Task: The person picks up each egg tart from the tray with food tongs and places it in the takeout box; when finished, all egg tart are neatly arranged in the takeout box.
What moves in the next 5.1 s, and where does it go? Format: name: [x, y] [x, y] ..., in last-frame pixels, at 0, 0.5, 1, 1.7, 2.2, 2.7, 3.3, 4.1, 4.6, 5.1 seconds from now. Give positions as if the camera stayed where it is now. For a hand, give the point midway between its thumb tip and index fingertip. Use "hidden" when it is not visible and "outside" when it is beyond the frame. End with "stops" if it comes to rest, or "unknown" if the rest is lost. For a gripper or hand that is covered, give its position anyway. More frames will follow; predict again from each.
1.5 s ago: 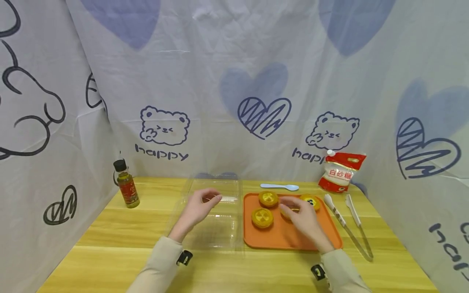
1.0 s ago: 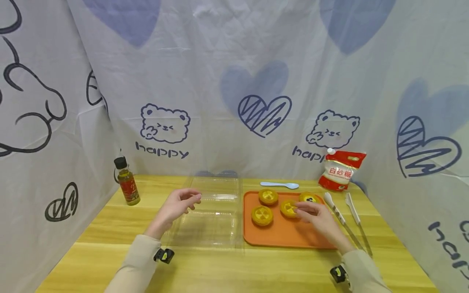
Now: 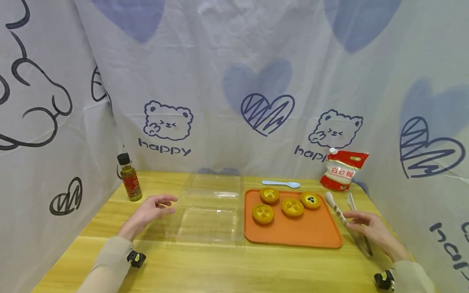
white food tongs: [350, 216] [350, 216] [352, 222] [349, 216] [345, 212] [336, 209] [334, 214] [335, 212] [333, 207] [325, 204]
egg tart with blueberries: [311, 200] [311, 200] [311, 200] [311, 200] [311, 200] [311, 200] [311, 200] [310, 199] [309, 194] [300, 192]
right hand: [337, 215] [345, 222] [345, 225] [343, 220] [339, 215] [334, 216] [333, 218] [336, 216] [335, 210] [329, 207]

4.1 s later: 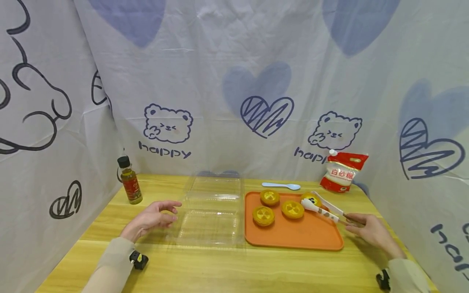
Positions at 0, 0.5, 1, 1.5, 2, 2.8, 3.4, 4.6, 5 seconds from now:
white food tongs: [334, 214] [332, 208] [324, 206] [311, 204] [300, 203] [275, 203] [265, 204] [240, 209] [235, 211]
egg tart with blueberries: [311, 201] [310, 195] [301, 194] [288, 193] [277, 193] [253, 194] [242, 195] [216, 204] [211, 205]
right hand: [337, 217] [335, 212] [329, 209] [316, 206] [307, 206] [284, 205] [274, 206] [251, 210] [247, 211]

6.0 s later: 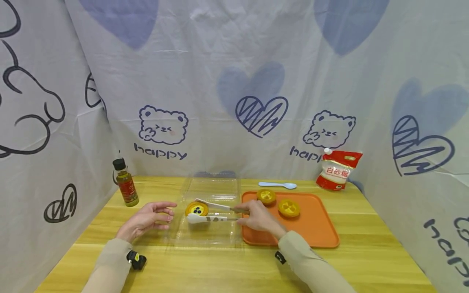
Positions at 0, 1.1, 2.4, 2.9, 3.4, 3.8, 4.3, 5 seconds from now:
white food tongs: [221, 213] [216, 214] [217, 212] [215, 212] [223, 209] [235, 205] [247, 205] [270, 205]
right hand: [232, 211] [223, 211] [226, 209] [227, 210] [233, 207] [245, 205] [256, 206] [280, 207]

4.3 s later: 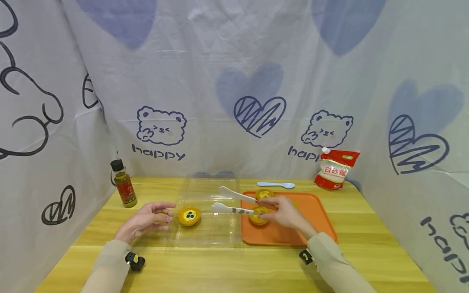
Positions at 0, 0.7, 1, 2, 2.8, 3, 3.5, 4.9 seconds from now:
white food tongs: [245, 205] [269, 205] [276, 206] [300, 206] [310, 210] stops
right hand: [255, 205] [279, 206] [286, 207] [307, 208] [318, 212] stops

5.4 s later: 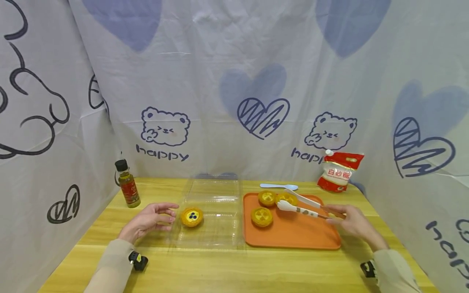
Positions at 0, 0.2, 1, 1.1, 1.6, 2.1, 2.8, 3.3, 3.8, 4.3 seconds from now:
white food tongs: [310, 208] [307, 208] [289, 207] [286, 207] [275, 207] [262, 210] [247, 216] [238, 221] [232, 225] [230, 225]
egg tart with yellow fruit: [287, 202] [283, 201] [266, 200] [263, 201] [251, 200] [239, 204] [223, 214] [213, 221] [207, 230] [205, 231]
right hand: [317, 210] [315, 209] [299, 207] [297, 208] [285, 208] [273, 210] [259, 215] [250, 219] [243, 221] [240, 220]

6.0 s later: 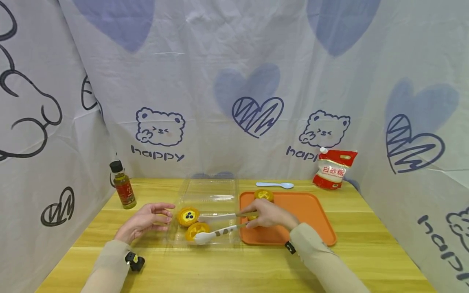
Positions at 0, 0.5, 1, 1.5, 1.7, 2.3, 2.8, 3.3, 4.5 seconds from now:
white food tongs: [227, 225] [227, 225] [225, 225] [220, 226] [219, 225] [225, 220] [236, 216] [248, 211] [274, 200]
right hand: [239, 217] [239, 217] [237, 217] [233, 218] [234, 218] [238, 214] [246, 212] [260, 209] [282, 202]

